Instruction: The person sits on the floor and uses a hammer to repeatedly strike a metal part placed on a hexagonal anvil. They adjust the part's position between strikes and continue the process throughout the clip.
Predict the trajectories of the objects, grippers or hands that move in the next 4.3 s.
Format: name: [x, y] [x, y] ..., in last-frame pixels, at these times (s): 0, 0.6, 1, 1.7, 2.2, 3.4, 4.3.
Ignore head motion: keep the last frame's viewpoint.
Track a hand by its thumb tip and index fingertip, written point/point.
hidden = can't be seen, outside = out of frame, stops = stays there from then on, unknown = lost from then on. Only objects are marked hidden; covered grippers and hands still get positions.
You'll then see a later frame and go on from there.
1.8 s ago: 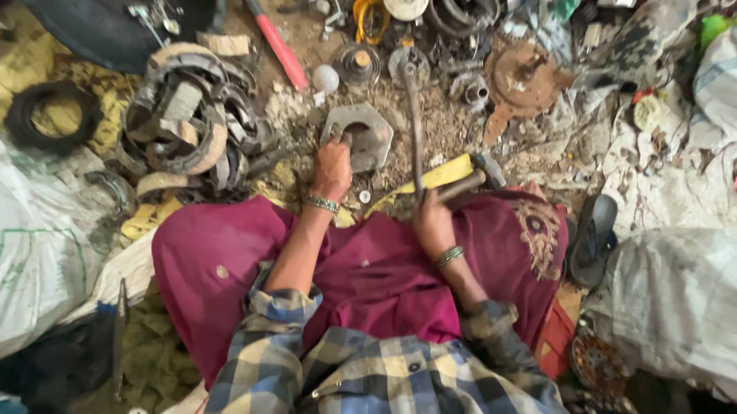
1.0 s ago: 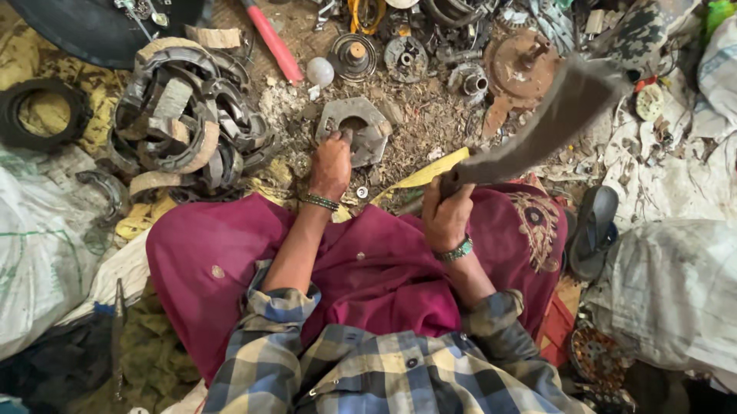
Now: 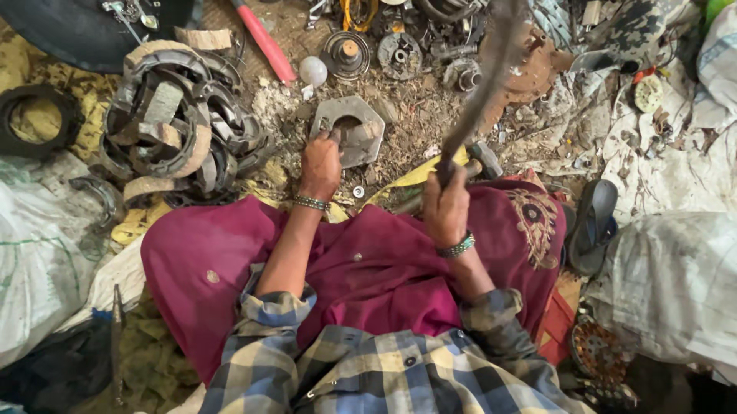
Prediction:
curved machete-like blade: [481, 94] [553, 112] [454, 95] [476, 108] [491, 116] [396, 130] [500, 101]
right hand: [433, 181]/[441, 176] [437, 179]/[449, 172] [420, 180]/[432, 173] [416, 190]/[427, 182] [426, 197]/[434, 192] [398, 197]/[412, 187] [429, 193]/[441, 184]

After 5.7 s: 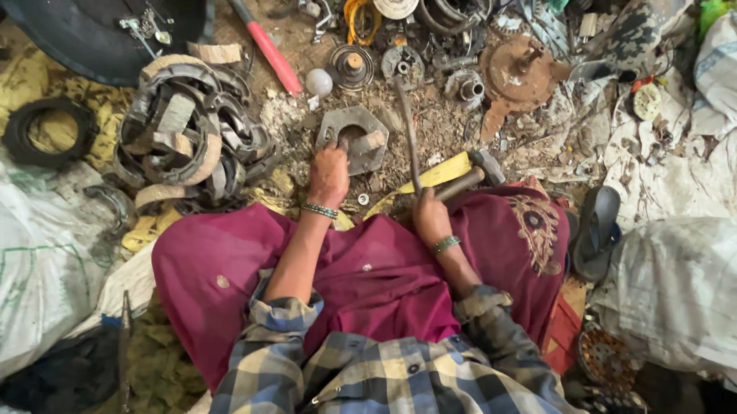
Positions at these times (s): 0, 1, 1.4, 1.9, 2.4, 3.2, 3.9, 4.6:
curved machete-like blade: [411, 138] [401, 142] [401, 144] [402, 144] [401, 142] [371, 127] [475, 111] [342, 124]
curved metal brake shoe: [359, 145] [361, 143] [294, 118] [292, 123] [308, 125] [313, 130] stops
left hand: [342, 156]/[343, 147] [373, 153]/[362, 129] [312, 116]/[271, 97] [293, 117]/[290, 114] [299, 124]/[303, 123] [308, 129]/[302, 129] stops
right hand: [409, 190]/[422, 187] [405, 196]/[414, 201] [406, 197]/[414, 199] [405, 198]/[414, 199] [404, 197]/[414, 198] [383, 211]/[394, 197] [393, 192]/[404, 183] [371, 190]/[382, 180]

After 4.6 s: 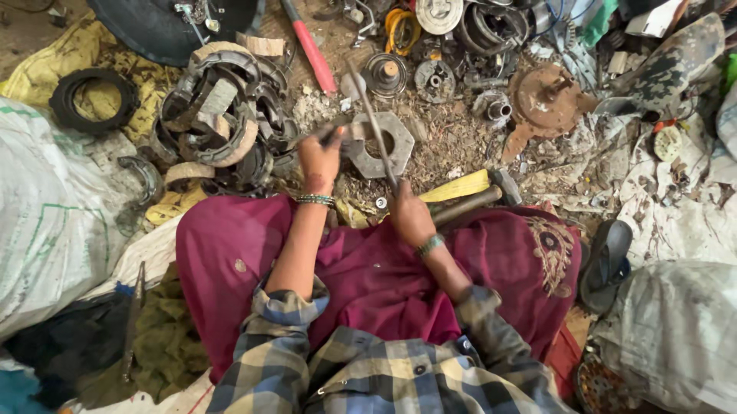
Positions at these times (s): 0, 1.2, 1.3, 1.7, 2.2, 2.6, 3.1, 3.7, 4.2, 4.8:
curved machete-like blade: [374, 127] [392, 144] [413, 115] [390, 146] [373, 119] [610, 162] [601, 100] [614, 118] [563, 132] [599, 140]
right hand: [394, 193]/[406, 185] [397, 210]/[410, 201] [410, 205]/[422, 194] [395, 203]/[407, 195] [386, 189]/[397, 180] [427, 181]/[437, 174] [438, 172]/[448, 161] [442, 175]/[453, 163] [425, 192]/[433, 185] [436, 190]/[439, 187]

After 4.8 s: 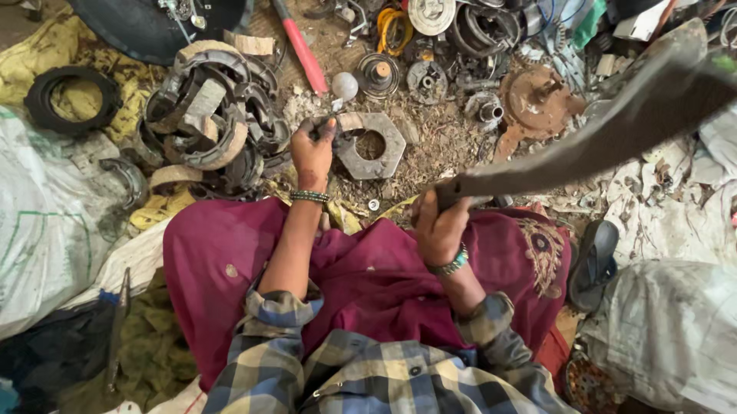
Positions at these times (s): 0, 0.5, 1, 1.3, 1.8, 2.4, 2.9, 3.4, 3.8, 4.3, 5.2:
curved machete-like blade: [587, 144] [541, 113] [464, 107] [367, 130] [400, 102] [372, 135] [446, 122] [576, 107] [462, 84] [412, 73] [361, 113]
right hand: [427, 192]/[430, 189] [425, 200]/[432, 194] [417, 202]/[428, 194] [383, 198]/[396, 190] [391, 184]/[403, 179] [383, 193]/[395, 186] [403, 175]/[412, 173] [417, 175]/[423, 168] [413, 171]/[418, 166] [394, 164]/[404, 162] [370, 178]/[384, 169]

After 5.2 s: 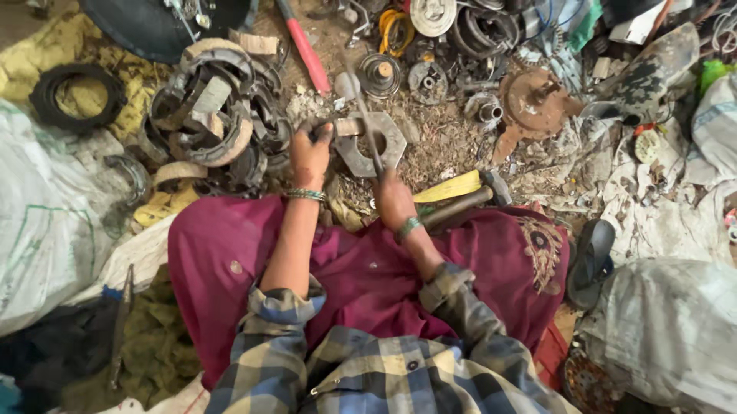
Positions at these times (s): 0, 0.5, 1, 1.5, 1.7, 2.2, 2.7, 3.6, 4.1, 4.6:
curved machete-like blade: [364, 115] [386, 109] [401, 154] [419, 173] [433, 176] [419, 141] [403, 136] [408, 145] [400, 144] [548, 141]
curved metal brake shoe: [336, 128] [339, 126] [318, 128] [384, 181] [398, 198] [385, 164] [384, 157] [382, 151] [375, 149] [376, 151]
left hand: [330, 128]/[328, 126] [332, 129]/[327, 128] [305, 128]/[307, 129] [380, 214]/[372, 204] [380, 223]/[380, 212] [376, 192]/[368, 174] [372, 183]/[373, 179] [375, 170]/[369, 155] [363, 157]/[356, 141] [362, 159]/[371, 142]
right hand: [372, 178]/[386, 170] [388, 183]/[395, 174] [397, 218]/[403, 220] [400, 216]/[399, 221] [409, 215]/[407, 223] [408, 211]/[420, 203] [400, 204]/[412, 195] [401, 205]/[413, 198] [398, 207]/[410, 201] [451, 207]/[462, 198]

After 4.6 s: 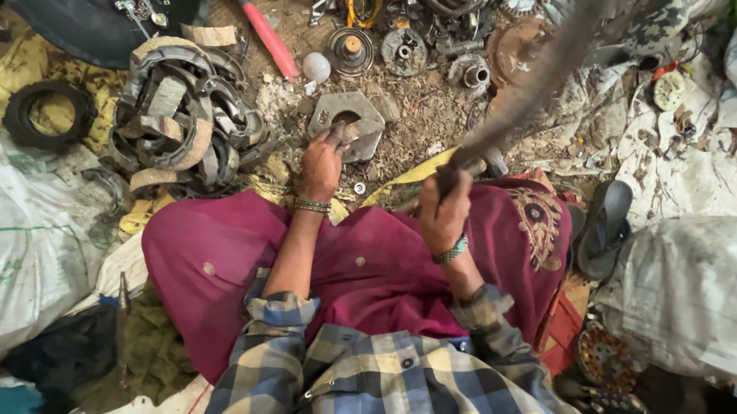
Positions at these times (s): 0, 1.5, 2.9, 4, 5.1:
curved machete-like blade: [530, 98] [421, 100] [449, 107] [427, 109] [459, 115]
left hand: [339, 142]/[346, 122] [336, 151]/[341, 136] [346, 151]/[346, 138] stops
right hand: [431, 184]/[443, 172] [418, 187]/[428, 180] [418, 173]/[428, 165] [411, 183]/[421, 174] [419, 191]/[435, 179]

